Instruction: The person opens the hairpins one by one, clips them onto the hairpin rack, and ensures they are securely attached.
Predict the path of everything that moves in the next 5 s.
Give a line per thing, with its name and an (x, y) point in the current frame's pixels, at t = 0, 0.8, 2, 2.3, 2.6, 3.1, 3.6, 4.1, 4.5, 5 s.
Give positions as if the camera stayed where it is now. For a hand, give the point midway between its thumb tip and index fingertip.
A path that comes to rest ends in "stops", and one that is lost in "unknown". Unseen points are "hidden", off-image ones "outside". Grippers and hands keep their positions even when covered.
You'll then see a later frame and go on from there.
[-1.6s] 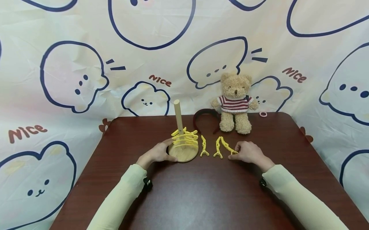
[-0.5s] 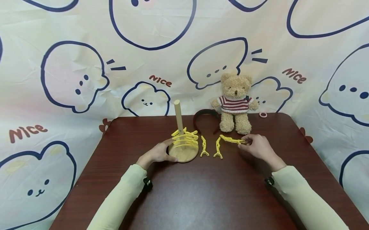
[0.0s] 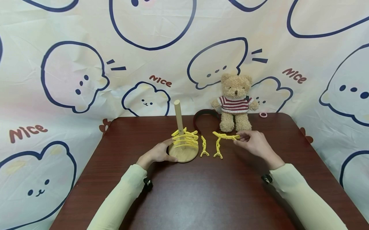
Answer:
yellow branch-shaped hairpin: (227, 136) (211, 132) (190, 130) (186, 130) stops
right hand: (231, 139) (219, 134) (198, 130) (193, 130) unknown

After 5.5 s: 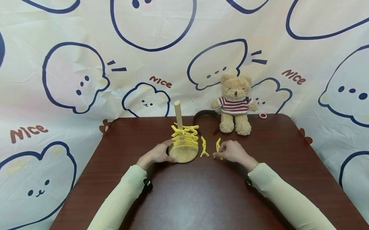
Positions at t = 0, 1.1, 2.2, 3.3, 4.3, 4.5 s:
yellow branch-shaped hairpin: (218, 148) (218, 147) (218, 130) (202, 124) (184, 124) (183, 124)
right hand: (213, 155) (222, 155) (224, 132) (211, 126) (193, 125) (192, 125)

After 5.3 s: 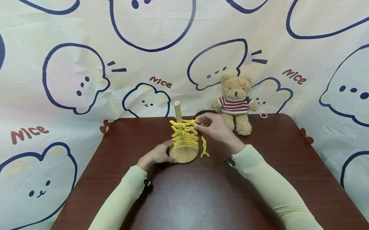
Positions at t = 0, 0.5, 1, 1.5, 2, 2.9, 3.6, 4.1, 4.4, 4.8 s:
yellow branch-shaped hairpin: (205, 147) (205, 147) (205, 147) (205, 147) (205, 147) (205, 147) (205, 144) (206, 143) (206, 142) (211, 139)
right hand: (191, 124) (191, 124) (193, 124) (202, 135) (203, 149) (207, 151) (205, 151) (208, 151) (210, 149) (214, 142)

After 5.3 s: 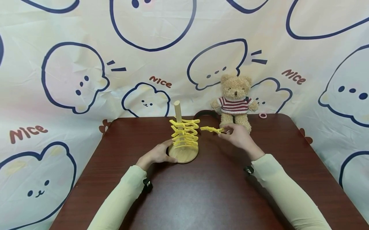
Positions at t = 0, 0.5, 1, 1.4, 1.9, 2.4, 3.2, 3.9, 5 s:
yellow branch-shaped hairpin: (213, 130) (213, 120) (211, 115) (210, 113) (201, 115) (192, 116) (184, 117) stops
right hand: (216, 131) (218, 122) (217, 119) (217, 117) (209, 119) (199, 119) (191, 118) (190, 118) (193, 119)

